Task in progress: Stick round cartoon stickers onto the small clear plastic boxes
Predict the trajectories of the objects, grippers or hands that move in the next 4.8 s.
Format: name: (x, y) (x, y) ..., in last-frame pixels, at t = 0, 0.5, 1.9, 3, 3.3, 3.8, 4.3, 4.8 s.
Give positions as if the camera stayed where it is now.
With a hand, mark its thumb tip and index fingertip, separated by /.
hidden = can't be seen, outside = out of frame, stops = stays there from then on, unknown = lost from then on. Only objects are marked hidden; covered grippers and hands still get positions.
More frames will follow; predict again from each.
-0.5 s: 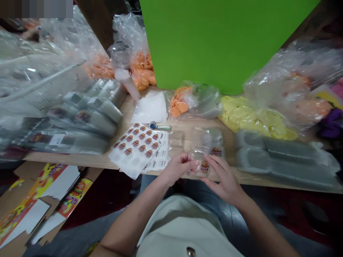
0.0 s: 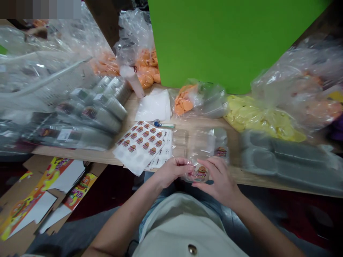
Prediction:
small clear plastic box: (202, 157) (203, 155) (218, 147) stops
sheet of round cartoon stickers: (139, 147) (139, 147) (139, 147) (139, 155) (140, 155) (140, 155) (141, 151) (141, 151)
round cartoon sticker: (201, 173) (199, 175) (220, 153) stops
round cartoon sticker: hidden hidden hidden hidden (128, 168) (142, 151) (159, 154) (170, 156)
left hand: (193, 168)/(193, 168) (194, 154)/(190, 168) (168, 148)/(171, 152) (127, 178)/(127, 178) (129, 176)/(134, 171) (125, 171)/(117, 163) (157, 160)/(156, 152) (171, 163)/(166, 150)
right hand: (196, 182)/(199, 161) (197, 180)/(196, 165) (180, 162)/(177, 147) (142, 178)/(138, 173) (132, 171)/(131, 168) (141, 144)/(142, 147) (163, 163)/(167, 147) (176, 154)/(178, 144)

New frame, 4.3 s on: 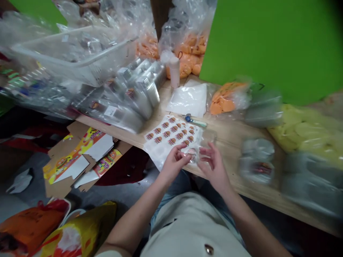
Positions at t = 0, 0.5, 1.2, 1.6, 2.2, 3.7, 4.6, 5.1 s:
small clear plastic box: (205, 146) (205, 146) (207, 147) (208, 146) (209, 146) (260, 156) stops
sheet of round cartoon stickers: (168, 141) (168, 141) (168, 141) (168, 141) (168, 141) (170, 149) (173, 144) (173, 144)
round cartoon sticker: (197, 152) (207, 157) (206, 153) (206, 152) (209, 153) (266, 164) stops
round cartoon sticker: hidden hidden hidden hidden hidden (156, 153) (207, 164) (222, 158)
left hand: (192, 157)/(189, 148) (206, 164)/(199, 149) (199, 161)/(203, 144) (203, 154)/(203, 143) (195, 148)/(194, 145) (155, 158)/(159, 157) (202, 165)/(198, 152) (210, 164)/(206, 150)
right hand: (198, 161)/(203, 146) (212, 156)/(213, 146) (210, 153)/(215, 146) (210, 154)/(216, 146) (206, 160)/(221, 142) (159, 157)/(156, 154) (216, 160)/(214, 150) (226, 157)/(227, 148)

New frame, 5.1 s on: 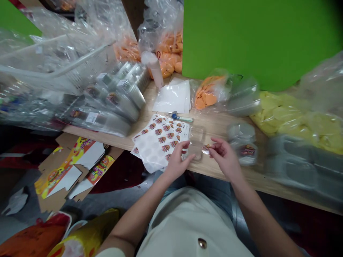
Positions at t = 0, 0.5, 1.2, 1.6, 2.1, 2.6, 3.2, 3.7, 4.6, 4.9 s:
small clear plastic box: (197, 143) (197, 143) (197, 143) (197, 143) (197, 142) (196, 143) (196, 141) (216, 146) (218, 151) (216, 154)
round cartoon sticker: (206, 150) (195, 161) (192, 159) (210, 146) (194, 150) (194, 149) (194, 147) (220, 160) (221, 167) (220, 172)
left hand: (195, 157)/(191, 144) (193, 162)/(190, 162) (188, 161)/(187, 161) (190, 158)/(183, 145) (193, 159)/(190, 138) (193, 158)/(191, 138) (188, 147)/(186, 137) (215, 160)/(210, 158) (213, 161)/(212, 162) (210, 166)/(207, 165)
right hand: (209, 148)/(211, 140) (200, 159)/(192, 153) (201, 155)/(202, 154) (212, 146)/(211, 144) (197, 146)/(201, 134) (197, 146)/(200, 136) (195, 155)/(200, 137) (218, 170)/(223, 149) (218, 176)/(223, 156) (221, 182)/(222, 162)

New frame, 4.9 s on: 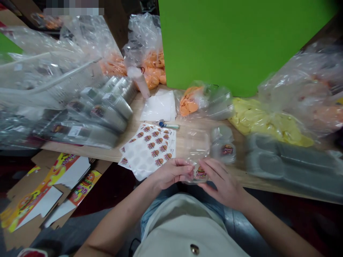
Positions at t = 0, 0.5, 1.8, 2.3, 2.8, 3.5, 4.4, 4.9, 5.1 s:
small clear plastic box: (198, 156) (223, 143) (225, 142) stops
small clear plastic box: hidden hidden hidden hidden (184, 139) (143, 136) (167, 178) (178, 153) (181, 151)
stack of clear plastic boxes: (220, 103) (220, 103) (216, 109) (189, 132) (184, 143) stops
round cartoon sticker: (201, 172) (228, 150) stops
left hand: (192, 167)/(191, 167) (188, 152)/(182, 151) (211, 102)/(210, 105) (183, 141)/(177, 148) (183, 148)/(183, 151) (145, 145)/(149, 146) (158, 163)/(157, 158) (158, 142)/(159, 136) (163, 136)/(165, 131)
right hand: (204, 182)/(201, 162) (231, 159)/(226, 145) (225, 102)/(230, 98) (201, 136)/(195, 133) (197, 150)/(193, 144) (205, 175)/(203, 165) (184, 181)/(179, 183) (201, 163)/(196, 165) (201, 166)/(196, 165)

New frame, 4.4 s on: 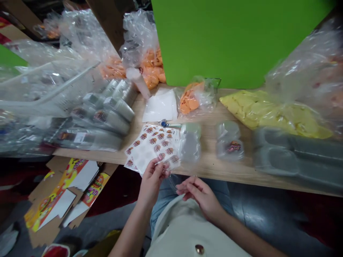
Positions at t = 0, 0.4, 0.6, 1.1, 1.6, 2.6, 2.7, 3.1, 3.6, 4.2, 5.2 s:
small clear plastic box: (173, 178) (181, 153) (184, 151) (180, 150) (161, 123) (172, 172) (175, 161) (192, 133) (194, 139) (193, 143) (193, 143)
stack of clear plastic boxes: (190, 143) (190, 143) (190, 143) (190, 143) (189, 142) (197, 135) (194, 141) (193, 143) (194, 142) (191, 145) (191, 145)
left hand: (161, 165)/(161, 159) (159, 144)/(161, 137) (164, 137)/(167, 131) (163, 133)/(165, 129) (163, 113)/(165, 112) (177, 141)/(180, 143) (174, 133)/(178, 134) (183, 120)/(185, 119) (137, 172)/(127, 171) (141, 180)/(141, 177) (154, 168)/(155, 165)
right hand: (189, 182)/(184, 184) (205, 163)/(200, 165) (206, 166)/(200, 165) (205, 166)/(201, 165) (181, 163)/(185, 150) (206, 123)/(206, 113) (200, 125)/(198, 116) (199, 132)/(203, 122) (190, 124)/(190, 119) (161, 172)/(156, 166) (158, 170)/(159, 166)

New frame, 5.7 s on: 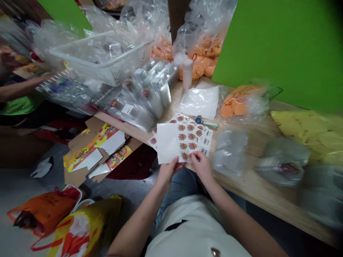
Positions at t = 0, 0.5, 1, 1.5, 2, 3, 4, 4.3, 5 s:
small clear plastic box: (230, 151) (230, 151) (230, 151) (232, 150) (231, 150) (237, 150) (285, 162) stops
sheet of round cartoon stickers: (177, 143) (177, 142) (182, 137) (182, 137) (182, 137) (182, 137) (180, 141) (178, 150) (179, 151)
round cartoon sticker: (191, 156) (190, 153) (195, 150) (249, 163) (236, 160) (244, 160) (294, 169) stops
left hand: (179, 158)/(178, 156) (177, 160)/(182, 167) (189, 148)/(191, 144) (236, 171)/(229, 146) (232, 174)/(230, 145) (214, 153)/(210, 144) (161, 157)/(161, 160) (162, 147)/(162, 146) (177, 138)/(176, 141)
right hand: (192, 155)/(189, 156) (188, 154)/(186, 157) (202, 167)/(197, 157) (256, 160)/(256, 149) (246, 156)/(244, 145) (237, 171)/(260, 147) (180, 157)/(176, 152) (189, 168)/(182, 168) (177, 140)/(177, 136)

